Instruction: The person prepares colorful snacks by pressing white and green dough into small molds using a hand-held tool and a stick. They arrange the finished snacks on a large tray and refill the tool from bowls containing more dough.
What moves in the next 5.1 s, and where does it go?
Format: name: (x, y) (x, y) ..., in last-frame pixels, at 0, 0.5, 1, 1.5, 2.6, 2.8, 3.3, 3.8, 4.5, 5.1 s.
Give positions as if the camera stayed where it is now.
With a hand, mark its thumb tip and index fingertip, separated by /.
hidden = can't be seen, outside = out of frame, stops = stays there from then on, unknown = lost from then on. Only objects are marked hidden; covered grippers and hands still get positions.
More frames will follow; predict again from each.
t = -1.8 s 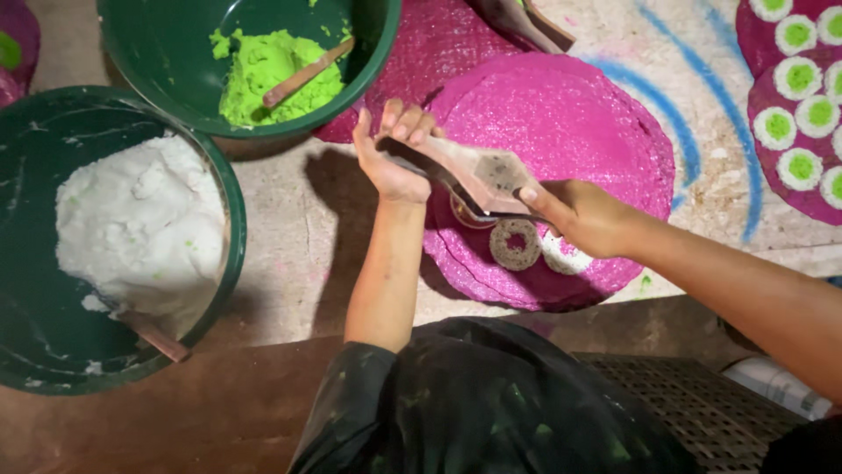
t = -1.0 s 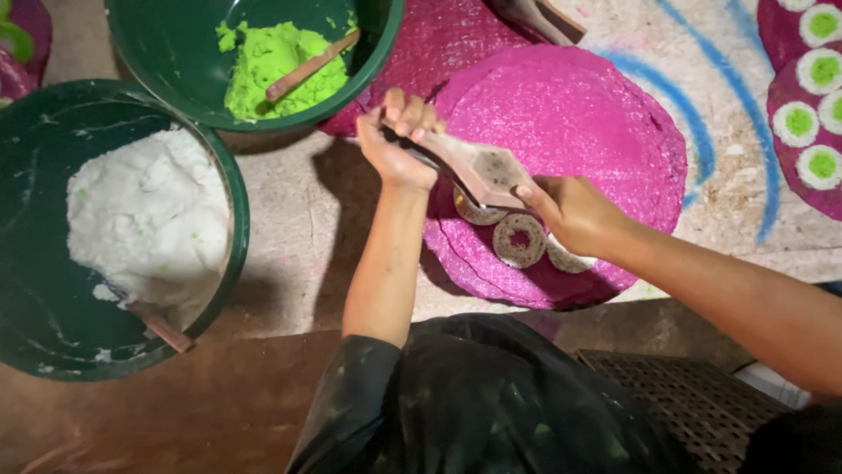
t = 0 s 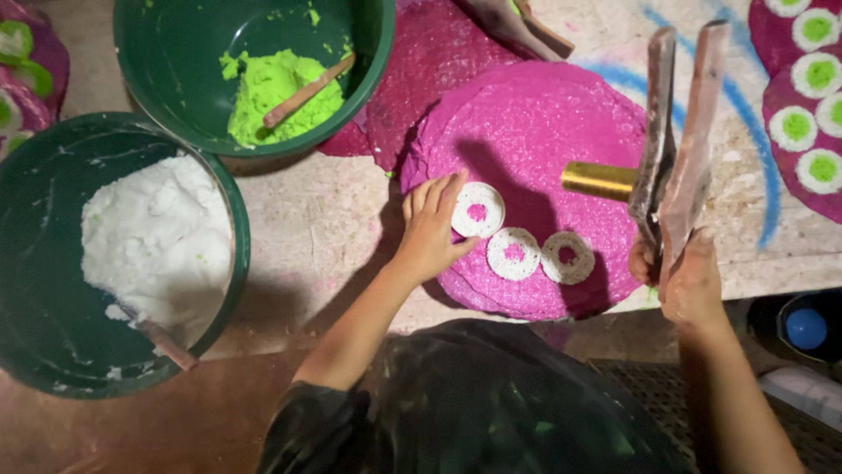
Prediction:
wooden dough press with brass nozzle: (662, 184) (675, 162) (608, 409) (620, 394) (628, 312) (614, 308) (454, 279) outside outside (1, 414)
small ring mold: (476, 209) (494, 117) (463, 142) stops
wooden spatula with white dough: (160, 340) (160, 340) (160, 340) (160, 340) (160, 340) (160, 340) (160, 340) (160, 340) (182, 346) (204, 353)
left hand: (475, 242)/(460, 175) (530, 190)/(520, 73) (584, 408)/(589, 386) (529, 355)/(544, 333) (612, 363)/(623, 332) (596, 359)/(607, 314) (442, 333)/(451, 305) (4, 413)/outside (22, 400)/outside (3, 386)/outside
right hand: (718, 234)/(650, 233) (688, 221)/(646, 238) (705, 469)/(691, 375) outside/(782, 443) (835, 403)/(793, 429) (834, 366)/(779, 387) (580, 331)/(556, 356) (158, 364)/(120, 359) (132, 299)/(95, 315) (219, 351)/(174, 370)

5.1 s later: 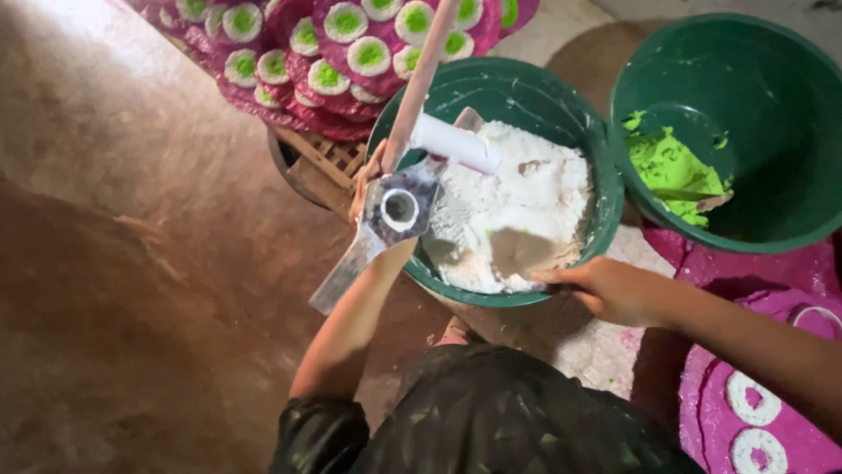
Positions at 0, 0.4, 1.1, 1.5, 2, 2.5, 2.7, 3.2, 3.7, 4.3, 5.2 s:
wooden dough press with brass nozzle: (405, 187) (460, 186) (473, 186) (441, 171) (474, 199) (451, 180) (439, 157) (453, 144) (421, 86) (734, 384) outside
wooden spatula with white dough: (546, 282) (589, 221) (621, 201) (623, 195) (622, 228) (579, 222) (519, 171) (525, 196) (489, 224) stops
round bright pink mat: (770, 388) (770, 388) (770, 388) (770, 388) (770, 388) (770, 388) (770, 388) (770, 388) (770, 388) (770, 388) (834, 432)
left hand: (424, 174)/(402, 147) (474, 205)/(469, 158) (477, 205)/(470, 156) (466, 184)/(463, 174) (486, 218)/(484, 193) (466, 196)/(462, 177) (457, 161)/(450, 144) (471, 179)/(461, 140) (441, 145)/(440, 119) (680, 411)/(691, 367) (808, 341)/(782, 286)
right hand: (576, 296)/(525, 273) (641, 243)/(609, 223) (590, 227)/(564, 204) (689, 223)/(632, 188) (593, 244)/(561, 224) (592, 245)/(561, 214) (546, 236)/(548, 178) (548, 226)/(542, 195) (541, 254)/(520, 214) outside outside

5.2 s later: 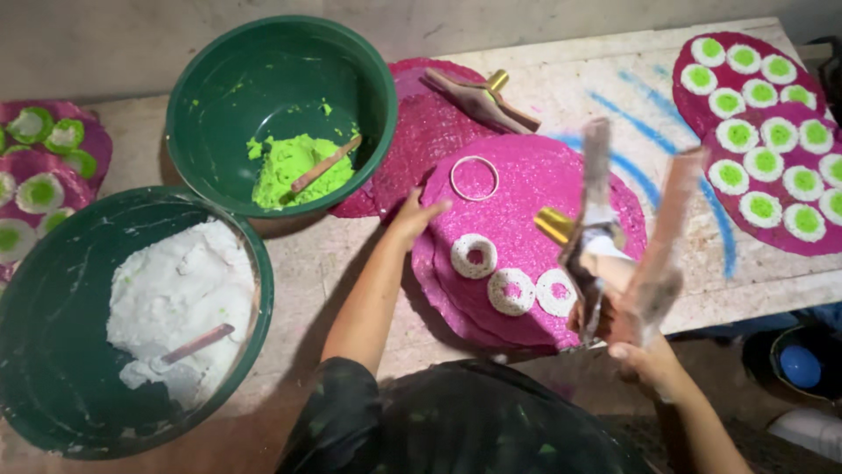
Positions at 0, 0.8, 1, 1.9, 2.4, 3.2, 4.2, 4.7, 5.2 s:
wooden dough press with brass nozzle: (612, 263) (631, 259) (626, 261) (516, 230) (496, 227) (500, 227) (710, 278) (719, 271) (698, 261)
small ring mold: (474, 178) (466, 232) (472, 248) (466, 234) (466, 234) (466, 234) (466, 234) (466, 234) (494, 231)
round bright pink mat: (526, 240) (530, 232) (530, 232) (530, 232) (530, 232) (530, 232) (544, 248) (533, 236) (534, 234)
left hand: (454, 207)/(420, 184) (465, 260)/(467, 254) (469, 275)/(473, 269) (408, 170)/(432, 161) (398, 166)/(414, 167) (406, 162)/(431, 161) (490, 207)/(469, 156) (452, 266)/(420, 234) (467, 236)/(471, 226)
right hand: (622, 354)/(602, 296) (637, 344)/(601, 288) (630, 333)/(595, 290) (570, 233)/(561, 254) (537, 224)/(540, 276) (548, 237)/(564, 277) (775, 345)/(676, 314) (783, 326)/(682, 304) (763, 318)/(668, 301)

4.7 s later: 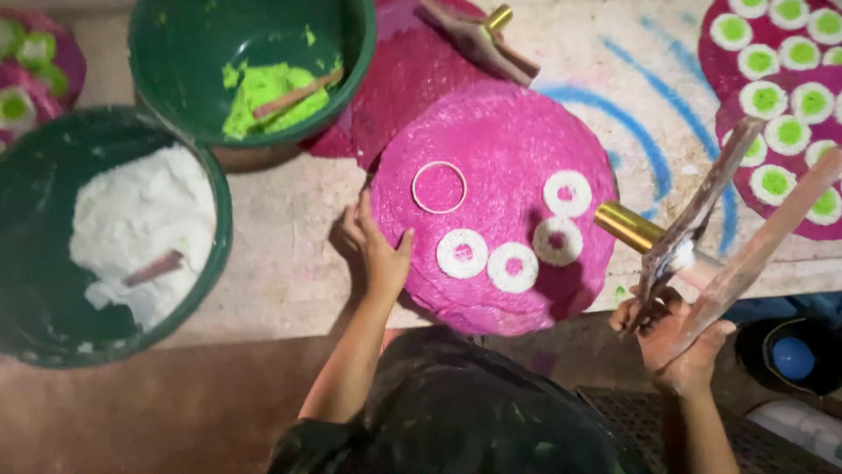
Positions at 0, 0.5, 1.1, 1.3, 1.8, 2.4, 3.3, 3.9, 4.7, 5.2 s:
wooden dough press with brass nozzle: (684, 261) (661, 250) (609, 238) (529, 238) (445, 196) (441, 180) (480, 179) (501, 171) (542, 172) (556, 168)
small ring mold: (438, 187) (434, 205) (438, 216) (428, 222) (428, 222) (428, 222) (429, 223) (431, 224) (443, 189) (434, 165)
left hand: (406, 234)/(369, 200) (418, 204)/(425, 192) (430, 219)/(421, 192) (398, 160)/(436, 144) (317, 132)/(342, 145) (325, 123)/(345, 140) (408, 152)/(447, 175) (423, 229)/(415, 180) (451, 227)/(431, 151) (427, 197)/(428, 187)
right hand: (737, 329)/(641, 291) (715, 321)/(624, 289) (660, 302)/(582, 270) (560, 251)/(536, 276) (483, 200)/(513, 244) (475, 187)/(493, 207) (518, 190)/(531, 219) (539, 198)/(524, 221) (587, 207)/(542, 218) (599, 207)/(549, 208)

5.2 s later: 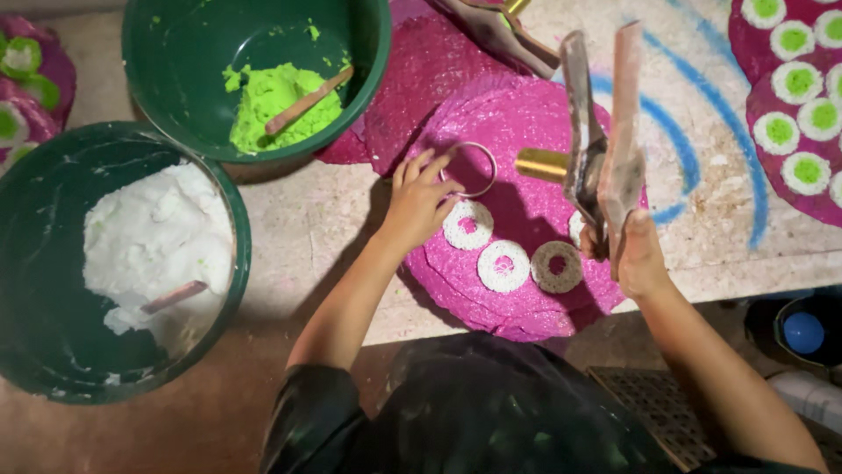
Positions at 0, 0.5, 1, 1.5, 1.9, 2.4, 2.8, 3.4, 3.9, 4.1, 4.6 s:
wooden dough press with brass nozzle: (601, 174) (498, 155) (485, 160) (477, 161) (572, 121) (646, 181) (598, 270) outside (444, 410) (499, 362) (479, 363)
small ring mold: (467, 170) (470, 185) (470, 185) (470, 185) (475, 178) (470, 174) (486, 194) (503, 218) stops
left hand: (458, 202)/(458, 191) (367, 89)/(405, 105) (367, 110)/(397, 128) (362, 96)/(392, 117) (480, 154)/(450, 123) (485, 206)/(460, 144) (543, 293)/(551, 230) outside (362, 463)/(393, 452) (468, 416)/(484, 402) (470, 422)/(478, 383)
right hand: (653, 218)/(590, 213) (545, 152)/(557, 191) (525, 159)/(547, 183) (519, 163)/(528, 181) (630, 133)/(619, 178) (693, 226)/(633, 235) (623, 329)/(632, 307) outside (642, 398)/(641, 403) (639, 417)/(656, 419) outside

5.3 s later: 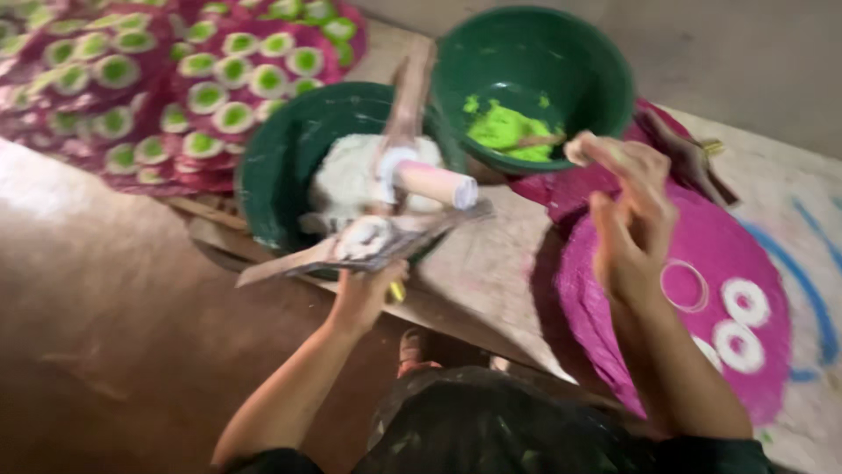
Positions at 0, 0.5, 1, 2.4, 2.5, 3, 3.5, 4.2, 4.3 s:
wooden dough press with brass nozzle: (379, 217) (244, 195) (237, 196) (286, 179) (273, 164) (280, 154) (331, 200) (315, 213) (322, 202)
wooden spatula with white dough: (386, 227) (386, 227) (380, 212) (411, 192) (380, 175) (371, 200) (425, 163) (417, 174) (405, 168)
left hand: (398, 264)/(394, 245) (270, 213)/(243, 182) (267, 202)/(235, 178) (314, 199)/(298, 162) (297, 182)/(275, 143) (307, 183)/(252, 120) (334, 202)/(324, 156) (336, 225)/(326, 188) (342, 223)/(334, 184)
right hand: (595, 207)/(588, 160) (400, 203)/(380, 197) (357, 237)/(351, 230) (402, 209)/(377, 185) (404, 200)/(384, 170) (387, 215)/(379, 192) (387, 188)/(384, 190) (399, 189)/(382, 187) (364, 203)/(348, 194)

